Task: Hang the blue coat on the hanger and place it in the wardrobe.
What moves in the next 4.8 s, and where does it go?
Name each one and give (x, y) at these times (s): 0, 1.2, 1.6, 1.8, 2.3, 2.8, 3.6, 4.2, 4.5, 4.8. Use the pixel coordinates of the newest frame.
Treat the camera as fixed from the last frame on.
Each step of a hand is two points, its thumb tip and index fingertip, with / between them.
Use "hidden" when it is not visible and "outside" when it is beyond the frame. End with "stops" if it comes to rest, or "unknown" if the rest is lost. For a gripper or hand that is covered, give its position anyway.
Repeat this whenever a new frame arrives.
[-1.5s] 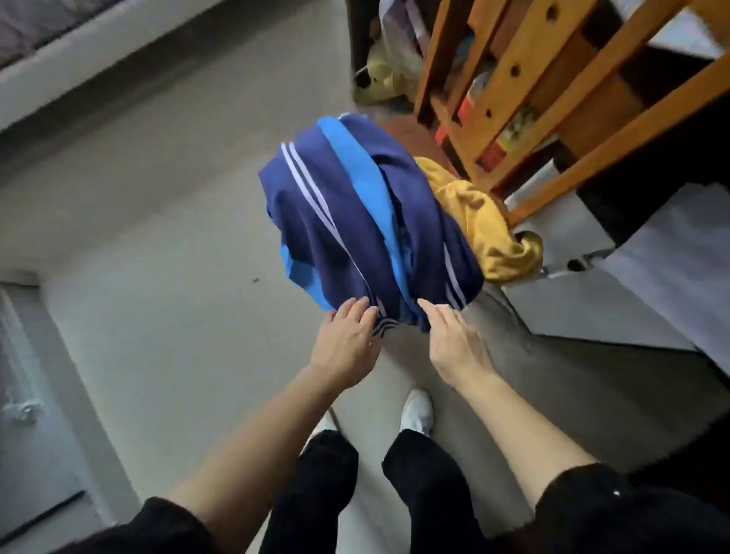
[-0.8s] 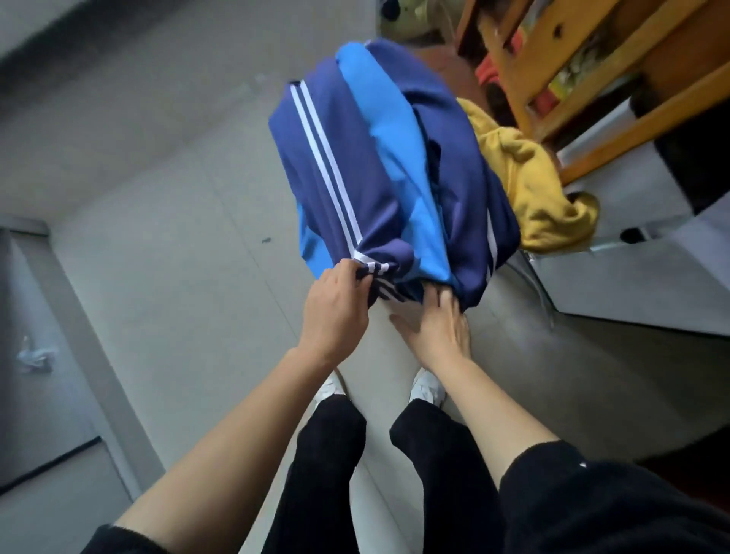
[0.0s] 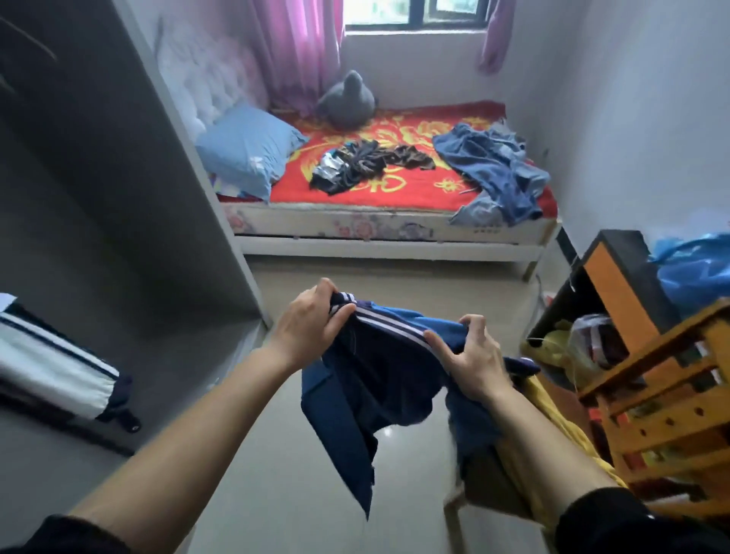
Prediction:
blue coat with white stripes: (388, 371) (127, 195) (78, 192) (58, 192) outside outside (95, 243) (128, 227) (146, 206) (153, 203)
green wire hanger: hidden outside outside outside outside outside (125, 176) (171, 193) (178, 193) (162, 151)
left hand: (349, 303)/(332, 301) outside outside outside outside outside (42, 183)/(39, 173) (92, 180)/(81, 168) (113, 160)/(107, 149) (96, 133)/(109, 132)
right hand: (430, 336)/(458, 327) (150, 164)/(141, 166) (87, 147)/(95, 156) (47, 114)/(63, 125) outside outside (113, 155)/(116, 161) (155, 166)/(158, 181) (155, 161)/(162, 178) (141, 112)/(147, 131)

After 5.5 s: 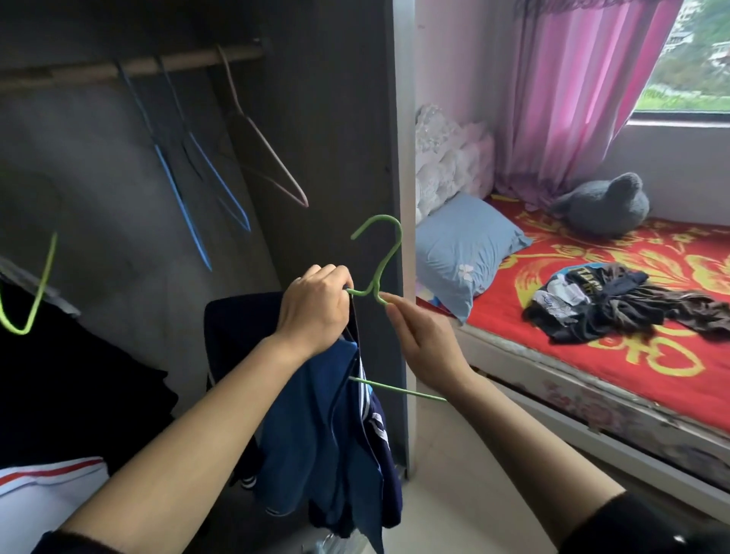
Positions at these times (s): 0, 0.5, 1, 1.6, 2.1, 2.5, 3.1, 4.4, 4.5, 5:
blue coat with white stripes: (319, 423) (299, 416) (332, 425) (378, 423) (364, 433) (357, 427) (353, 419) (223, 309) (201, 296) (173, 304)
green wire hanger: (365, 331) (349, 315) (296, 299) (321, 350) (352, 329) (336, 330) (296, 310) (97, 133) (75, 110) (82, 146)
left hand: (334, 289)/(343, 295) (309, 278)/(318, 282) (252, 271)/(261, 274) (284, 340)/(294, 330) (316, 336)/(335, 328) (289, 325)/(308, 319) (245, 309)/(265, 297) (42, 180)/(66, 143) (2, 141)/(25, 102) outside
right hand: (389, 307)/(379, 291) (350, 408)/(364, 390) (419, 372)/(423, 385) (431, 292)/(432, 300) (368, 371)/(375, 372) (409, 335)/(420, 330) (347, 320)/(376, 324) (98, 162)/(91, 171) (81, 140)/(70, 149) (93, 188)/(99, 204)

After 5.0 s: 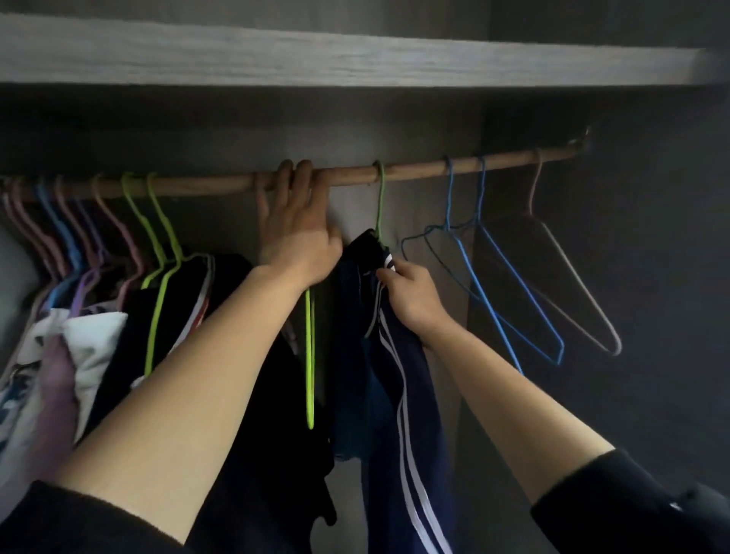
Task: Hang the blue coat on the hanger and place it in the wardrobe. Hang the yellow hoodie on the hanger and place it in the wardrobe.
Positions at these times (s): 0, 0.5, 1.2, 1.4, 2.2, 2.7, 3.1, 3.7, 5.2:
blue coat with white stripes: (388, 394) (428, 431) (386, 362) stops
left hand: (326, 233)/(323, 175) (343, 295)/(337, 253) outside outside unknown
right hand: (382, 274)/(381, 290) (424, 341)/(434, 340) outside outside unknown

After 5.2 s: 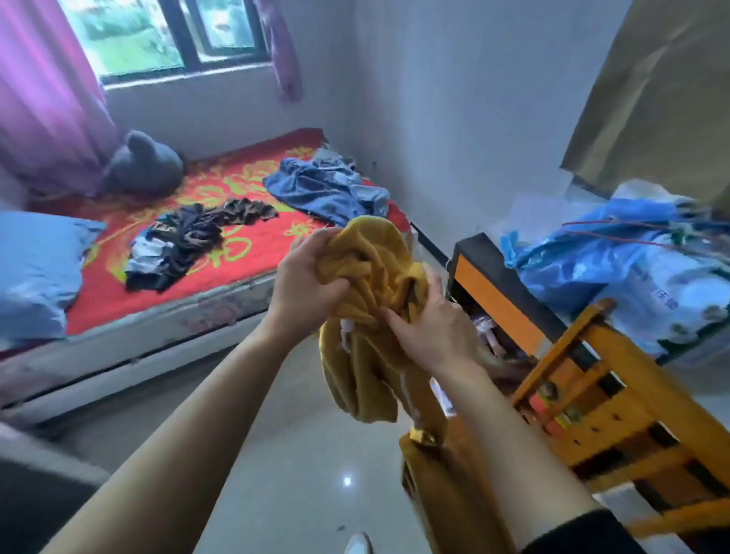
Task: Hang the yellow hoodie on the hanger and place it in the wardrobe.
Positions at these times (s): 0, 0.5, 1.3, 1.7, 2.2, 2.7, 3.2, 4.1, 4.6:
yellow hoodie: (371, 314) (171, 430) outside outside outside outside outside outside outside
left hand: (347, 284)/(352, 236) (63, 413)/(1, 361) outside outside outside outside unknown
right hand: (382, 307)/(425, 262) (201, 354)/(177, 349) outside outside unknown

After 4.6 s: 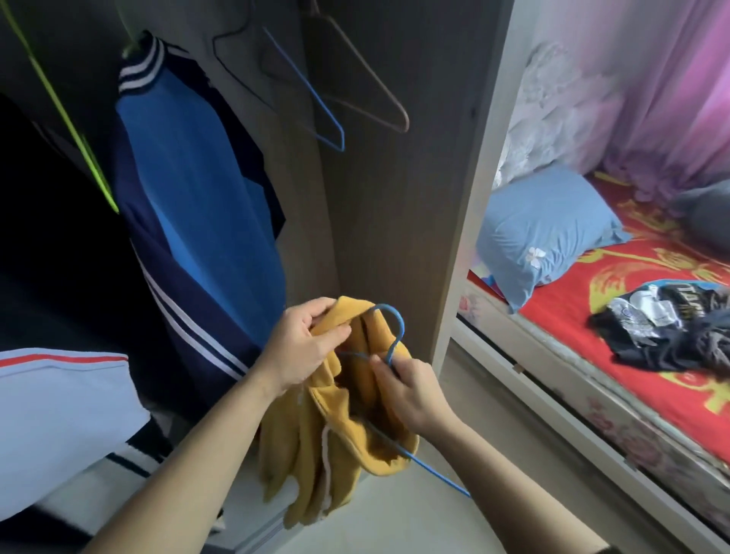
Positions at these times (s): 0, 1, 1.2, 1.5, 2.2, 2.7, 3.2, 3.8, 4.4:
yellow hoodie: (336, 411) (347, 369) (342, 370) (341, 366) (353, 381) (351, 374) (382, 382) (411, 361) (398, 390)
blue wire hanger: (382, 400) (383, 332) (362, 308) (363, 277) (337, 291) (342, 281) (340, 272) (351, 270) (359, 270)
left hand: (351, 325)/(358, 316) (359, 245)/(356, 272) (363, 222)/(331, 260) (357, 205)/(340, 247) (339, 240)/(313, 271) (331, 230)/(316, 263) (332, 226)/(320, 260) (344, 237)/(337, 264) (366, 238)/(346, 252)
right hand: (374, 355)/(382, 384) (438, 322)/(408, 341) (504, 280)/(481, 286) (388, 344)/(396, 340) (417, 383)/(415, 372) (405, 425)/(398, 408) (469, 393)/(461, 357) (519, 378)/(519, 355) (491, 414)/(484, 395)

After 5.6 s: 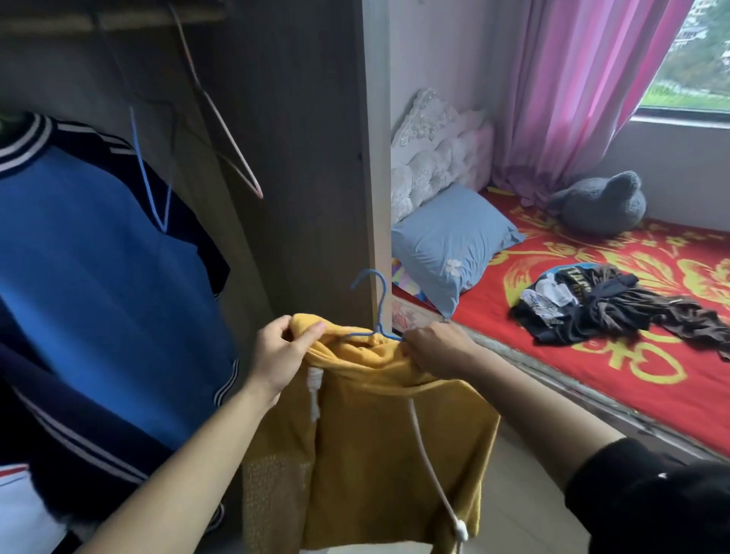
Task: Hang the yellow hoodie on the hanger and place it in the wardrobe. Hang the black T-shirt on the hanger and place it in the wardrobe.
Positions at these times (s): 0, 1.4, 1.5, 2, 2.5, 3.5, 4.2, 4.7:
yellow hoodie: (365, 440) (217, 320) (225, 291) (231, 205) (211, 234) (237, 257) hidden hidden
blue wire hanger: (380, 334) (140, 172) (141, 139) (150, 67) (161, 87) (179, 126) hidden hidden
left hand: (321, 321)/(317, 333) (135, 170)/(118, 156) (128, 152)/(95, 119) (81, 120)/(29, 25) (109, 156)/(75, 114) (308, 393)/(287, 348) outside outside/(729, 377)
right hand: (402, 340)/(408, 346) (202, 194)/(196, 213) (199, 163)/(186, 178) (173, 98)/(159, 100) (202, 160)/(192, 120) (378, 391)/(406, 350) outside outside

